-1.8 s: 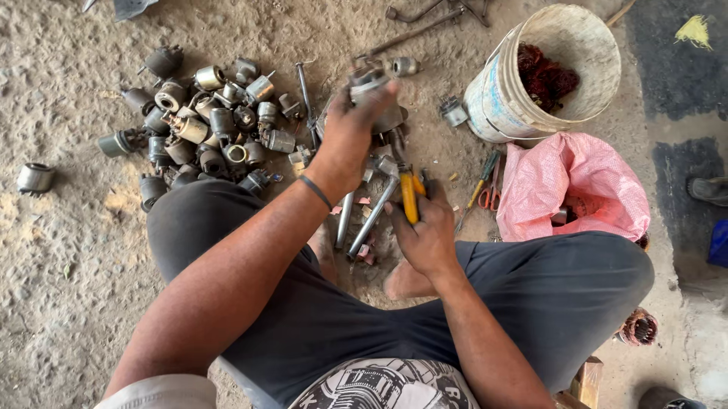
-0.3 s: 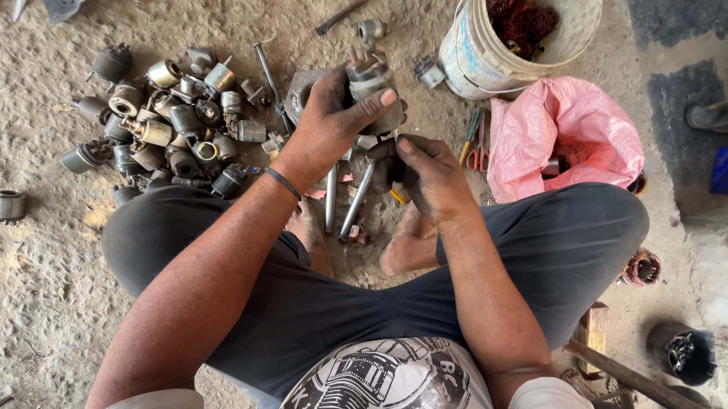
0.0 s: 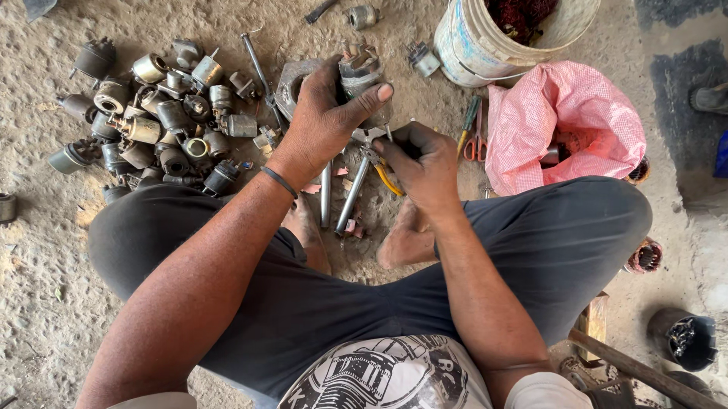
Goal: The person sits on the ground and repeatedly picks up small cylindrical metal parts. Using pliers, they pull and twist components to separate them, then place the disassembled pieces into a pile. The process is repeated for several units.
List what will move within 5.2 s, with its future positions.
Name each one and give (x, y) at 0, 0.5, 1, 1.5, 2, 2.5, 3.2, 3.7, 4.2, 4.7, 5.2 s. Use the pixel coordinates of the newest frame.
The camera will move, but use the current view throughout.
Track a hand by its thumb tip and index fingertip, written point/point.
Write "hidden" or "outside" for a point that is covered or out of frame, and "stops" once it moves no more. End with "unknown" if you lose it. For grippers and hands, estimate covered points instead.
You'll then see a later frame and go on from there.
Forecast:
yellow-handled pliers: (380, 168) (380, 168) (380, 168) (380, 168) (379, 162) (348, 143) (335, 160) (347, 152) (339, 176) (350, 171) (341, 170)
grey cylindrical solenoid with copper studs: (363, 85) (373, 93) (350, 92) (363, 76) (359, 79) (318, 20) (330, 29) (349, 37) (338, 60) (334, 54) (311, 47)
left hand: (386, 93)/(368, 79) (396, 111)/(376, 77) (382, 93)/(364, 82) (377, 75)/(369, 68) (352, 63)/(361, 60) (329, 7)/(336, 1) (334, 31)/outside (364, 51)/outside (361, 48)/(361, 0) (365, 33)/(350, 20) (342, 39)/outside
right hand: (384, 141)/(386, 145) (377, 147)/(390, 158) (391, 138)/(392, 143) (482, 126)/(475, 129) (383, 180)/(401, 154) (342, 157)/(353, 153) (351, 197)/(335, 182) (364, 190)/(346, 182) (350, 226)/(345, 236) (333, 203)/(338, 206) (342, 205)/(331, 191)

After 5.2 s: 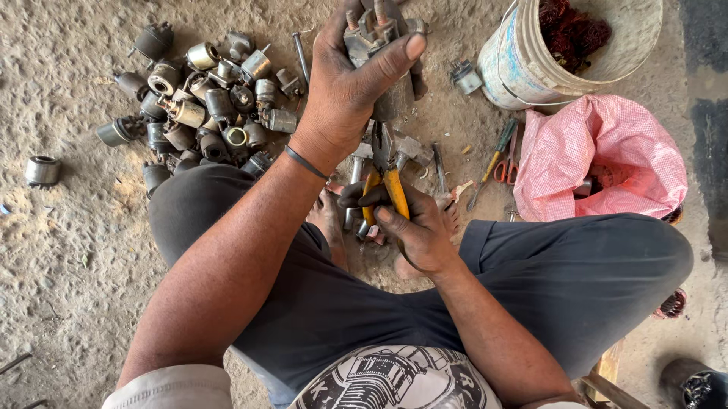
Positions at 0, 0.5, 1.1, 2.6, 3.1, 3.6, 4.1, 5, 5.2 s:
yellow-handled pliers: (386, 178) (390, 181) (400, 208) (383, 222) stops
grey cylindrical solenoid with copper studs: (379, 59) (388, 68) (438, 98) (441, 96) (436, 78) (428, 97) (431, 101) (433, 98) (435, 95)
left hand: (412, 56)/(398, 8) (421, 67)/(415, 38) (468, 105)/(454, 36) (477, 94)/(466, 62) (472, 93)/(447, 47) (464, 100)/(444, 69) (466, 110)/(447, 75) (467, 120)/(457, 77) (466, 121)/(458, 76)
right hand: (381, 213)/(368, 197) (390, 226)/(373, 195) (379, 256)/(367, 230) (449, 153)/(418, 163) (430, 156)/(428, 156) (425, 162)/(414, 160) (420, 161)/(419, 164) (418, 162)/(419, 157) (450, 151)/(448, 148)

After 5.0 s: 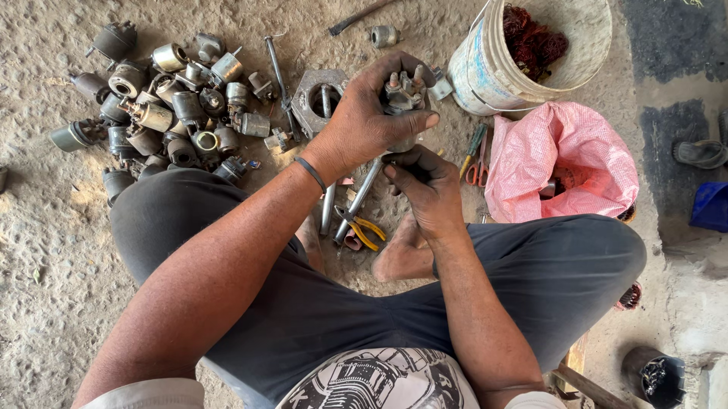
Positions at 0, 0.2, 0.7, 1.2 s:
grey cylindrical solenoid with copper studs: (404, 102) (405, 99) (419, 111) (416, 142)
left hand: (437, 124)/(426, 82) (436, 124)/(427, 81) (441, 144)/(440, 93) (403, 140)/(410, 101)
right hand: (391, 165)/(392, 160) (422, 155)/(420, 152) (530, 150)/(520, 148) (391, 156)/(409, 120)

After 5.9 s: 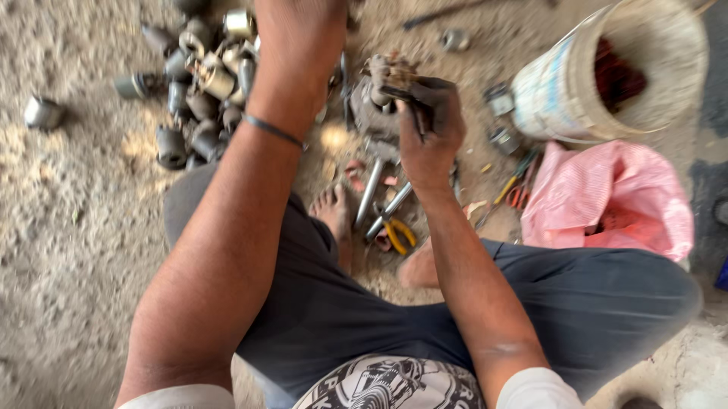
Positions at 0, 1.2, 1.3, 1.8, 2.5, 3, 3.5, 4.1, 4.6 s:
yellow-handled pliers: (395, 229) (395, 229) (395, 229) (395, 229) (395, 229) (395, 229) (391, 231) (400, 203) (459, 204)
dark solenoid with square terminal cap: (392, 82) (461, 102) (459, 101) (457, 103) (458, 110) (437, 93) (430, 71) (420, 57) (458, 88)
left hand: outside (457, 47)/(472, 53) (456, 48)/(472, 54) (466, 63)/(451, 60) (473, 75)/(437, 74) (434, 34)/(429, 47) outside/(443, 24) outside (493, 107)/(483, 98)
right hand: (403, 102)/(416, 97) (487, 130)/(501, 124) (487, 128)/(499, 122) (498, 125)/(508, 127) (484, 122)/(496, 126) (443, 145)/(462, 131) (390, 242)/(407, 221) (395, 224)/(404, 206) (439, 232)/(437, 208)

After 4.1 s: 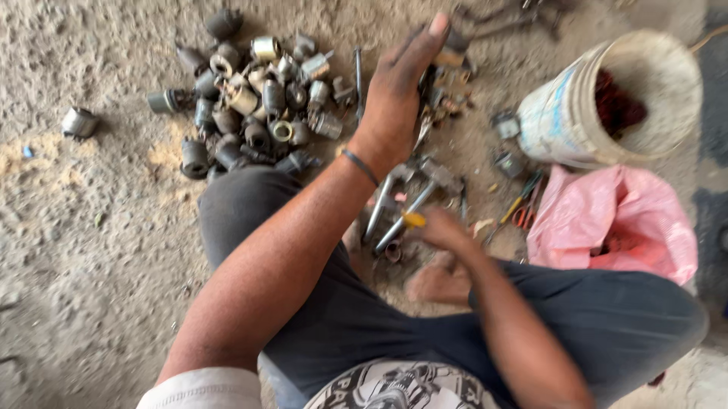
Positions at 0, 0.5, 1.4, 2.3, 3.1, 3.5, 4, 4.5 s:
yellow-handled pliers: (412, 218) (460, 214) (457, 217) (467, 214) (456, 224) (474, 199) (479, 199) (508, 219)
dark solenoid with square terminal cap: (441, 82) (474, 110) (483, 126) (480, 114) (468, 121) (455, 145) (477, 131) (524, 143)
left hand: (434, 31)/(455, 32) (506, 128)/(497, 119) (515, 139)/(505, 112) (506, 122)/(507, 103) (495, 126)/(473, 129) (482, 116)/(459, 129) (515, 151)/(487, 131) (532, 145)/(556, 97)
right hand: (405, 239)/(414, 222) (451, 245)/(450, 222) (442, 237)/(445, 230) (458, 241)/(456, 222) (443, 246)/(451, 239) (459, 223)/(475, 218) (463, 225)/(475, 223) (503, 250)/(489, 241)

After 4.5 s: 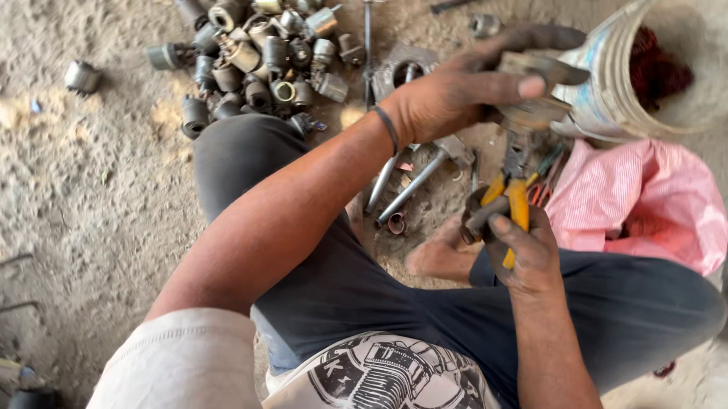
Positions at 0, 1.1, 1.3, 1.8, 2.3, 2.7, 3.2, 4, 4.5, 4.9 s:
yellow-handled pliers: (512, 187) (498, 184) (498, 181) (537, 178) (523, 170) (512, 174) (500, 174) (485, 195) (496, 172) (479, 188)
dark solenoid with square terminal cap: (528, 93) (513, 70) (489, 97) (554, 82) (560, 72) (538, 77) (471, 99) (485, 111) (466, 100) (489, 93)
left hand: (534, 94)/(572, 40) (563, 77)/(545, 82) (548, 73)/(512, 85) (579, 88)/(556, 65) (592, 83)/(566, 42) (590, 69)/(545, 61) (526, 62)/(484, 90) (535, 91)/(510, 103) (510, 68)/(468, 86) (532, 67)/(504, 88)
right hand: (500, 219)/(487, 209) (470, 212)/(465, 197) (470, 206)/(465, 194) (536, 204)/(509, 205) (518, 203)/(497, 197) (490, 205)/(502, 174) (477, 198)/(490, 182) (496, 234)/(468, 224) (480, 192)/(504, 191) (472, 221)/(456, 203)

